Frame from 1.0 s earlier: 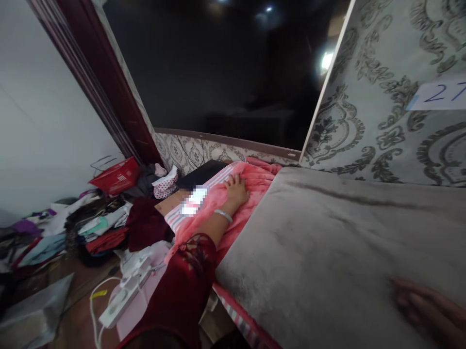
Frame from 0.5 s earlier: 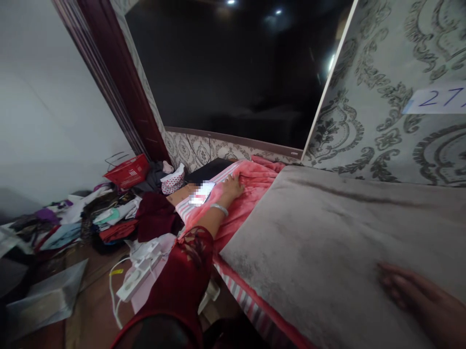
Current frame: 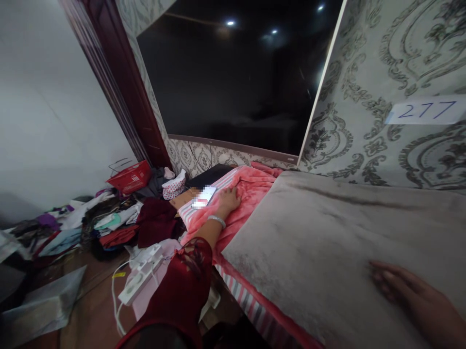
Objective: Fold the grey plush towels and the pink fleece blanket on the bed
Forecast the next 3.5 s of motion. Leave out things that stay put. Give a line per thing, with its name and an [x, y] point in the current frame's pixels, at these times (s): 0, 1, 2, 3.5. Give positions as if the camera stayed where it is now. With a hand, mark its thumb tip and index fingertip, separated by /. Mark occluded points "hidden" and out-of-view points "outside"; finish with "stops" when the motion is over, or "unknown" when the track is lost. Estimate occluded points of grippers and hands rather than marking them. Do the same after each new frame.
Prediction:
left hand: [239, 197]/[235, 188] [238, 197]/[234, 191] [238, 196]/[234, 190] [249, 229]/[247, 219]
right hand: [379, 269]/[370, 265] [378, 268]/[370, 265] [378, 269]/[370, 267] [420, 334]/[398, 314]

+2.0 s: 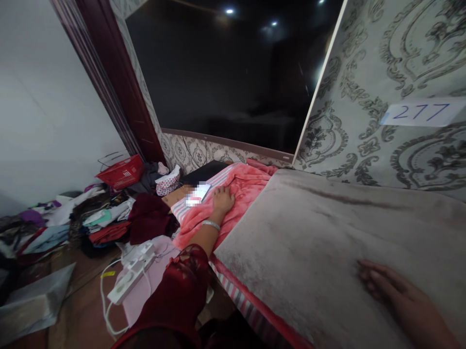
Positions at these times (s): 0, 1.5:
left hand: [232, 195]/[228, 189] [242, 229]/[241, 219]
right hand: [367, 270]/[358, 266] [403, 332]/[383, 312]

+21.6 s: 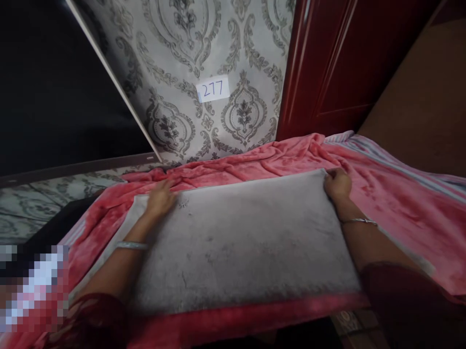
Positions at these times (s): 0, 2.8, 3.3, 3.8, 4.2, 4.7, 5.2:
grey plush towel: [246, 238] [253, 235] [246, 244] [235, 243] [230, 235] stops
left hand: [175, 194]/[174, 183] [136, 211]/[133, 213] [131, 212]/[130, 215] [165, 196]/[163, 189] [243, 208]/[241, 192] stops

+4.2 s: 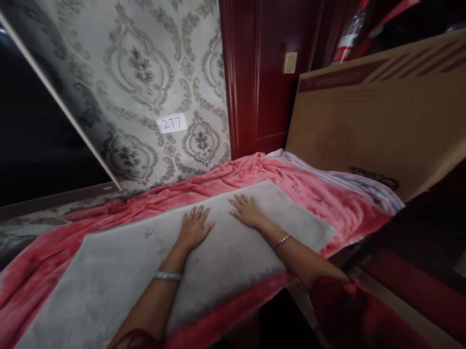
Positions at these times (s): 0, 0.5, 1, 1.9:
right hand: [229, 210]/[229, 199] [276, 200]/[277, 192] [305, 217]/[306, 209] [254, 208]/[251, 193]

